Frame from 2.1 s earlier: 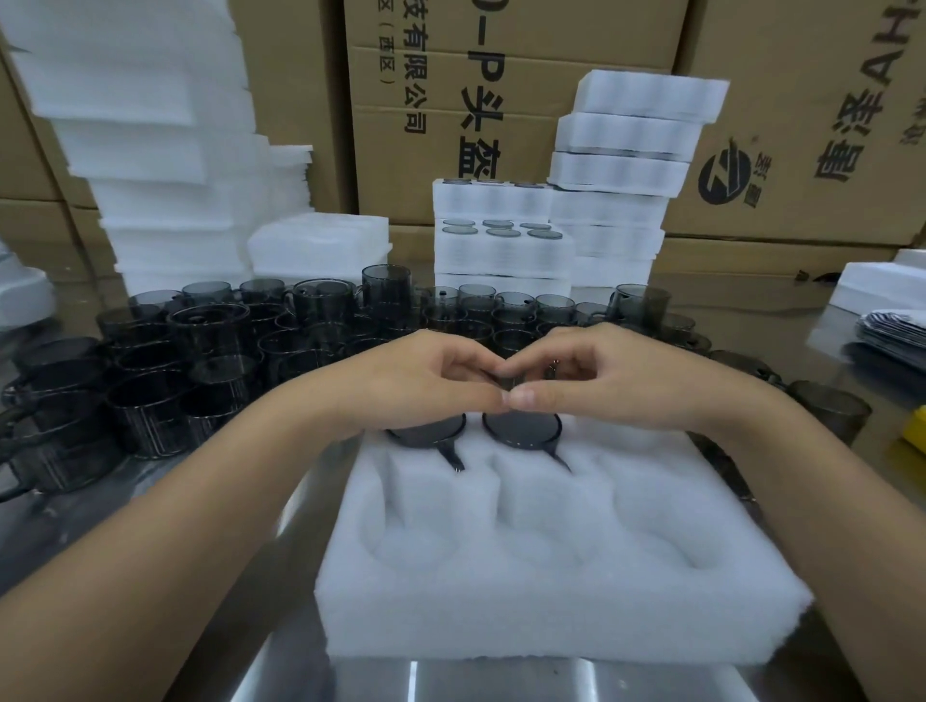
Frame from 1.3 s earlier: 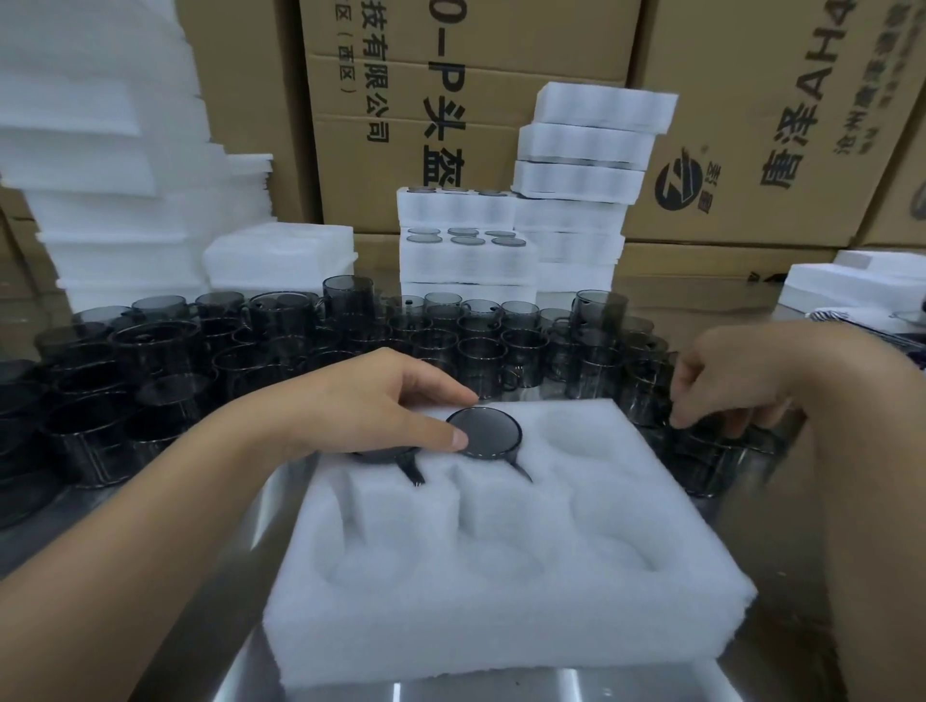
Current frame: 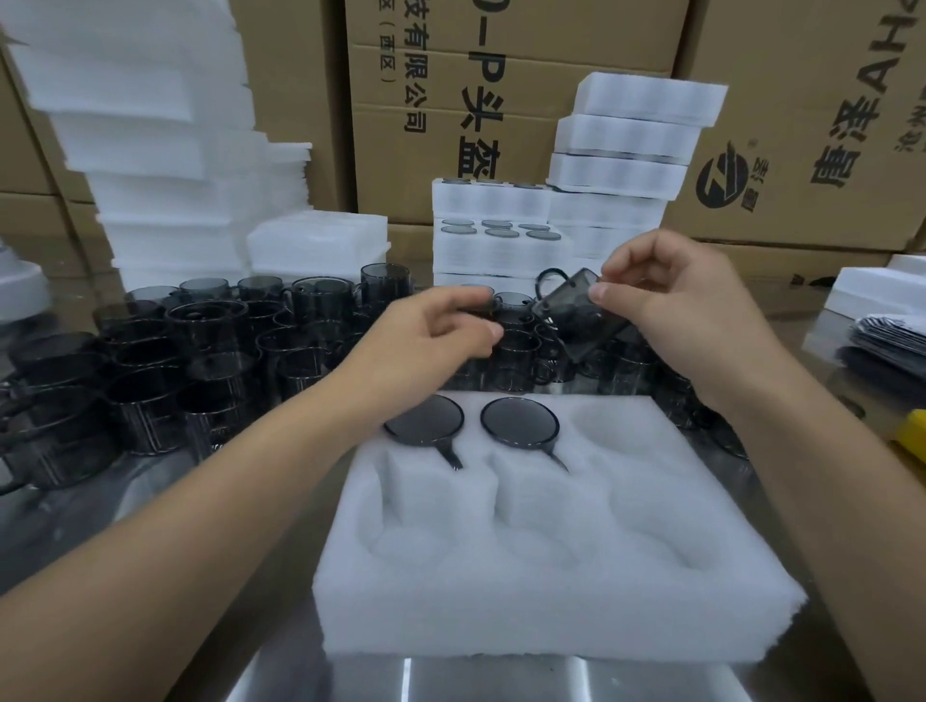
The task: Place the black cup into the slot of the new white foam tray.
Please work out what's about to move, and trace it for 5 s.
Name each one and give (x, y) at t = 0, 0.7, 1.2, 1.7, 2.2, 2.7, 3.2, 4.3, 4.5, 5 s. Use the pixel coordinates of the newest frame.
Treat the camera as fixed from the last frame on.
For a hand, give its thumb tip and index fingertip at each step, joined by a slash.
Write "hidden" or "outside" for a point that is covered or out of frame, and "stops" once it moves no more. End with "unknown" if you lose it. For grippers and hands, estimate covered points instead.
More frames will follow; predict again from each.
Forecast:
smoky black glass cup: (583, 314) (519, 342) (515, 339) (515, 325) (520, 317) (516, 334) (619, 397) (615, 418) (616, 418) (616, 432)
left hand: (495, 320)/(498, 285) (490, 322)/(498, 313) (495, 318)/(494, 336) (461, 335)/(469, 353) (494, 352)/(481, 316) (522, 401)/(511, 335) (514, 389)/(521, 342) (517, 390)/(528, 351) (516, 384)/(528, 350) (518, 376)/(530, 357)
right hand: (583, 284)/(605, 272) (518, 333)/(530, 291) (520, 352)/(510, 295) (497, 373)/(511, 270) (534, 344)/(520, 243) (490, 360)/(491, 264) (630, 414)/(580, 353) (612, 460)/(563, 409) (550, 314)/(541, 351) (513, 371)/(529, 422)

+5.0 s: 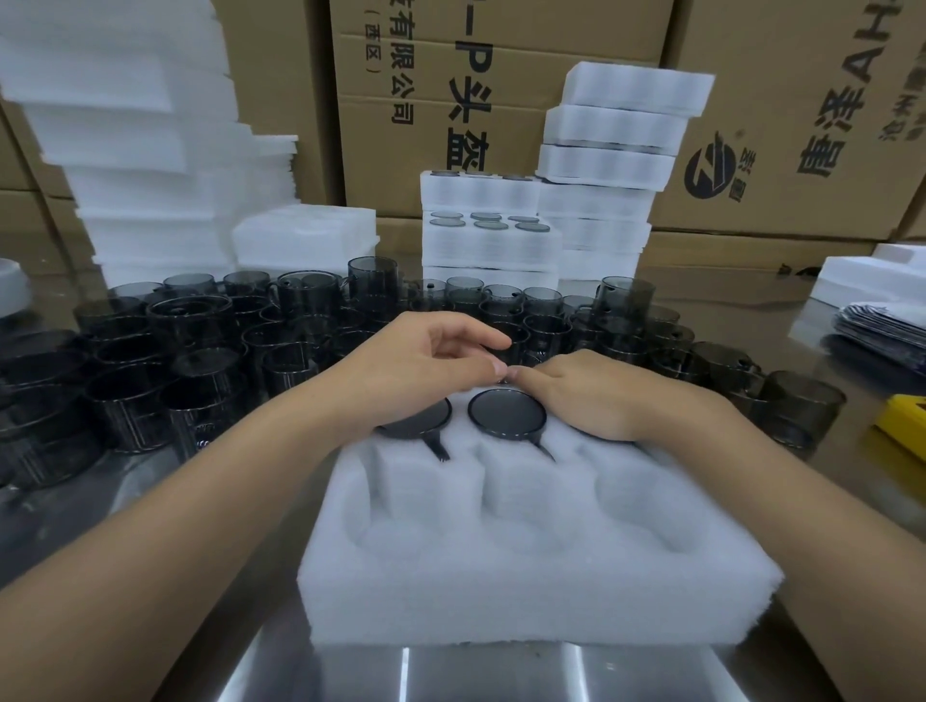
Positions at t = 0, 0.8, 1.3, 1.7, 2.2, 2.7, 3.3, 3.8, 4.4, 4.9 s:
white foam tray with six slots: (532, 511) (532, 511) (532, 511) (532, 511) (535, 510) (530, 492) (527, 479) stops
smoky black glass cup: (603, 421) (598, 414) (598, 414) (598, 414) (597, 415) (596, 407) (587, 399) (583, 399) stops
smoky black glass cup: hidden (727, 419) (727, 423) (694, 398) (611, 308) (563, 312) (525, 305) (499, 310) (477, 313) (455, 302)
left hand: (505, 367)/(517, 347) (507, 371)/(518, 355) (509, 371)/(520, 356) (509, 372)/(520, 355) (487, 444)/(533, 368) (482, 425)/(514, 384) (488, 395)/(507, 348) (461, 267)/(487, 287) (438, 288)/(492, 292) (435, 288)/(488, 300)
right hand: (501, 362)/(518, 413) (672, 355)/(702, 328) (701, 419)/(701, 384) (654, 389)/(637, 387) (606, 295)/(586, 270) (550, 305)/(544, 279) (513, 324)/(516, 304) (527, 359)/(496, 368) (559, 335)/(530, 301) (541, 341)/(487, 277)

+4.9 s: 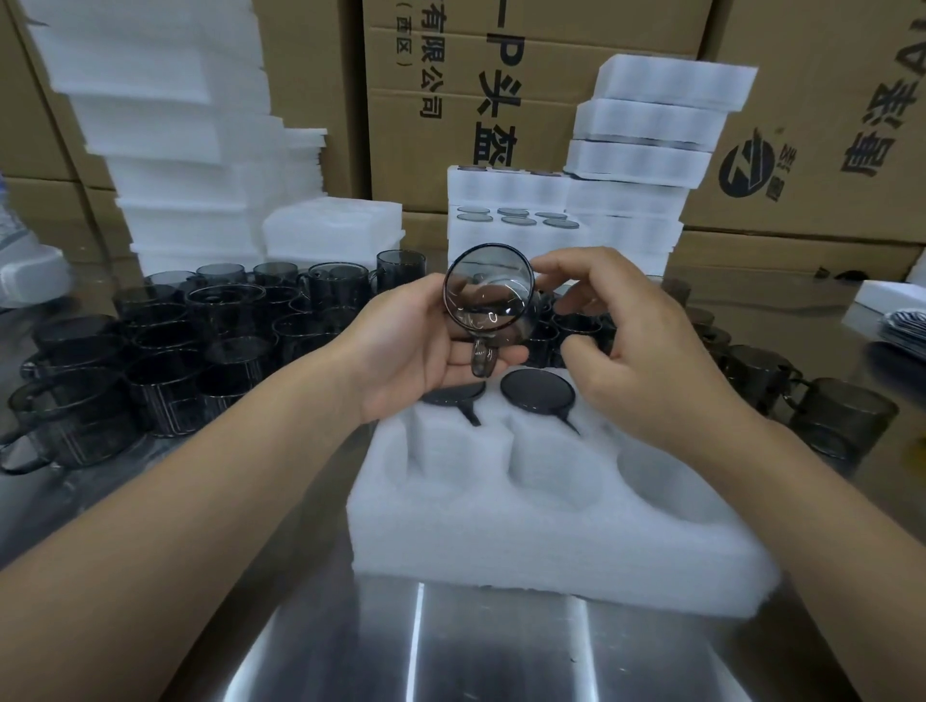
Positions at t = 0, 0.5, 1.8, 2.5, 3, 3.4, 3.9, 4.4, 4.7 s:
smoky black glass cup: (488, 297) (522, 318) (431, 425) (434, 444) (435, 458) stops
smoky black glass cup: (845, 420) (845, 420) (845, 420) (845, 420) (845, 420) (845, 420) (830, 422) (823, 423) (811, 418)
left hand: (468, 282)/(522, 295) (499, 276)/(531, 321) (410, 393)/(412, 345) (383, 432)/(350, 414) (394, 458)/(360, 437) (400, 458)/(365, 410) (524, 410)/(482, 396) stops
right hand: (578, 339)/(524, 271) (554, 360)/(504, 251) (463, 448)/(447, 443) (458, 450)/(417, 393) (456, 492)/(425, 432) (455, 485)/(422, 428) (710, 323)/(689, 314) (778, 390)/(788, 386) (792, 382)/(796, 351)

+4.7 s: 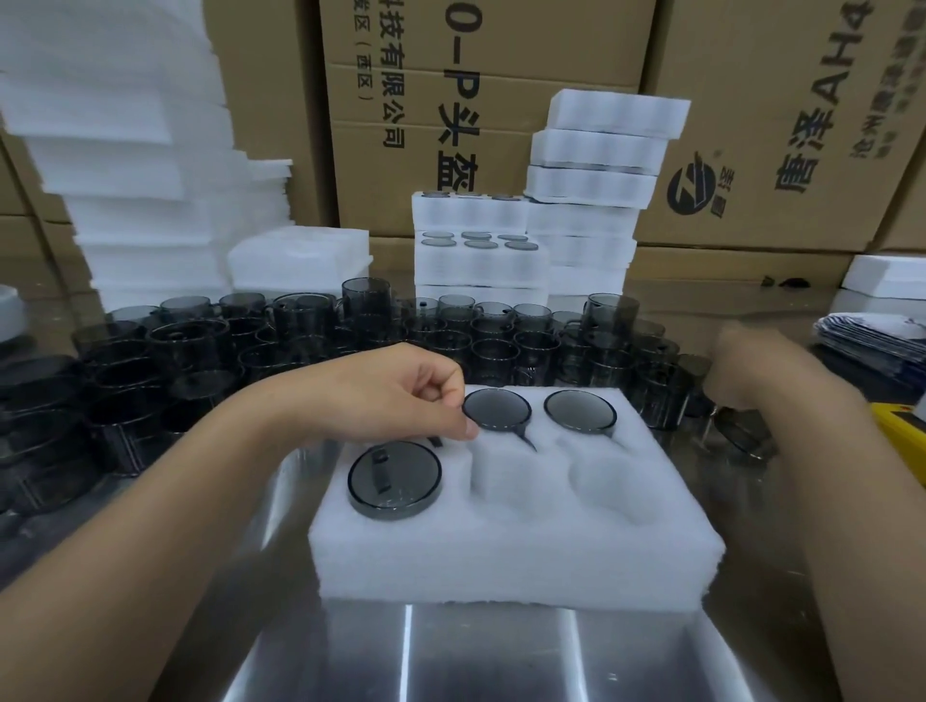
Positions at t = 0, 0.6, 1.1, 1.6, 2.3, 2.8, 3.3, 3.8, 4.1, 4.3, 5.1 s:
smoky black glass cup: (750, 420) (584, 317) (505, 338) (488, 339) (506, 340) (490, 344) (488, 330) (502, 330) (509, 334) (493, 346) (508, 463)
left hand: (481, 435)/(439, 423) (478, 341)/(453, 350) (482, 331)/(484, 324) (503, 367)/(475, 334) (488, 362)/(471, 318) (469, 354)/(477, 328) (464, 342)/(475, 326) (442, 287)/(475, 324) (472, 321)/(480, 329) (452, 325)/(478, 336) (455, 315)/(497, 340)
right hand: (731, 388)/(734, 359) (586, 297)/(580, 248) (516, 328)/(517, 283) (509, 336)/(509, 288) (504, 381)/(492, 280) (506, 383)/(479, 272) (495, 367)/(495, 262) (503, 359)/(505, 262) (497, 357)/(506, 267) (469, 370)/(483, 287) (465, 475)/(487, 418)

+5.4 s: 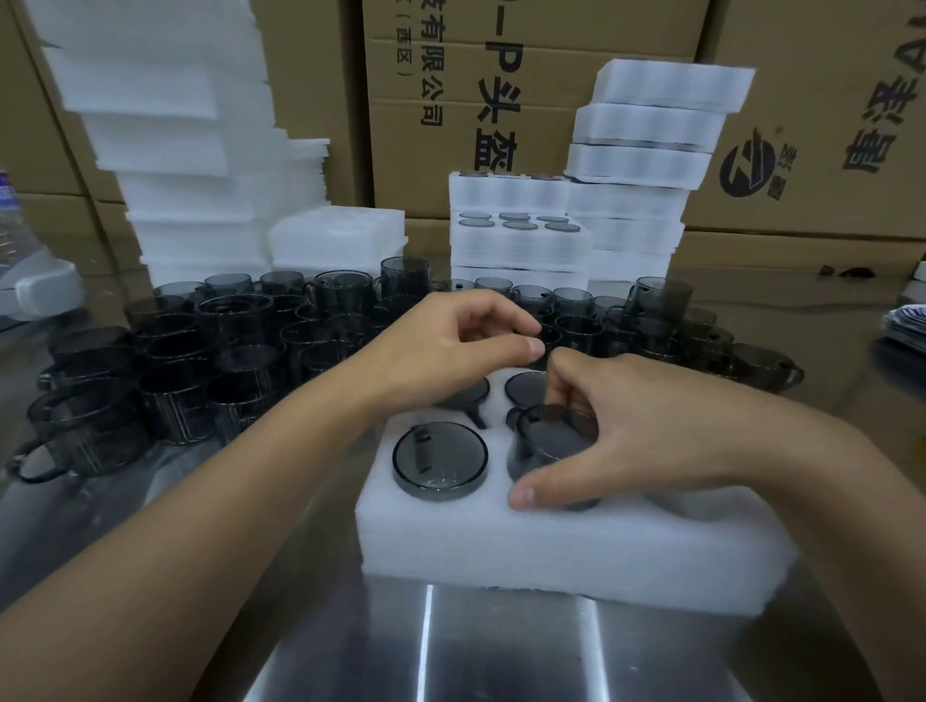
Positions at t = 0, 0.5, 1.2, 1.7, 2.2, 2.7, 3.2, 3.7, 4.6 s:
smoky black glass cup: (660, 301) (660, 301) (660, 301) (657, 302) (657, 275) (534, 311) (544, 327) (540, 327) (572, 321)
left hand: (546, 346)/(546, 332) (544, 434)/(552, 372) (534, 461)/(549, 401) (544, 456)/(553, 413) (547, 394)/(551, 390) (502, 314)/(505, 295) (515, 335)/(513, 302) (496, 301)/(504, 318) (518, 293)/(513, 315)
right hand: (517, 513)/(538, 421) (582, 442)/(580, 425) (559, 416)/(589, 409) (667, 330)/(659, 279) (666, 285)/(673, 281) (545, 336)/(554, 327) (539, 367)/(551, 294) (533, 375)/(540, 268) (565, 345)/(558, 249)

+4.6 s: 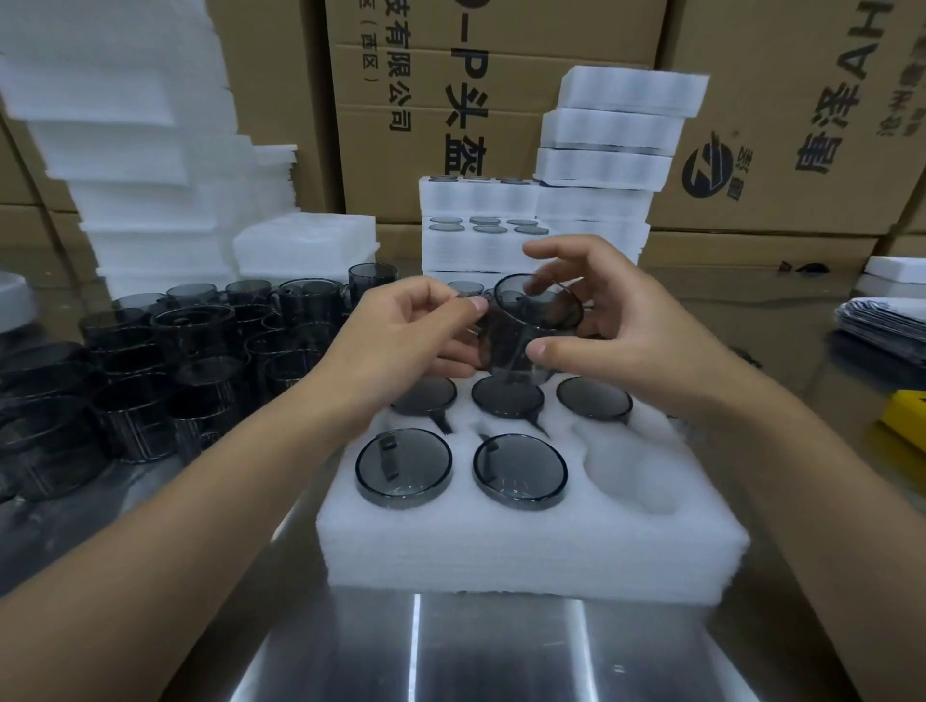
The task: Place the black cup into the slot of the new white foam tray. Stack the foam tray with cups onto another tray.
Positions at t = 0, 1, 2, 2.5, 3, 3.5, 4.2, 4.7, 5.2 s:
white foam tray with six slots: (527, 482) (527, 482) (527, 482) (527, 482) (527, 482) (524, 482) (567, 302) (489, 187) (487, 206)
smoky black glass cup: (593, 398) (593, 398) (593, 398) (593, 398) (593, 398) (603, 402) (632, 170) (525, 154) (523, 180)
smoky black glass cup: (404, 468) (404, 468) (404, 468) (404, 468) (404, 468) (408, 476) (436, 313) (446, 163) (451, 184)
smoky black glass cup: (519, 470) (519, 470) (519, 470) (519, 470) (519, 470) (520, 471) (570, 294) (491, 165) (491, 187)
smoky black glass cup: (530, 324) (643, 455) (648, 465) (646, 468) (638, 476) (648, 484) (741, 174) (536, 152) (528, 181)
left hand: (480, 298)/(476, 319) (534, 371)/(551, 366) (569, 464)/(626, 438) (569, 462)/(625, 442) (561, 479)/(606, 465) (463, 444)/(477, 452) (419, 426)/(475, 365) (435, 168)/(438, 171) (420, 195)/(435, 185)
right hand: (524, 348)/(515, 253) (692, 494)/(619, 420) (649, 429)/(699, 407) (653, 440)/(704, 414) (642, 462)/(685, 419) (615, 510)/(563, 474) (731, 299)/(662, 287) (549, 174)/(526, 157) (544, 203)/(525, 183)

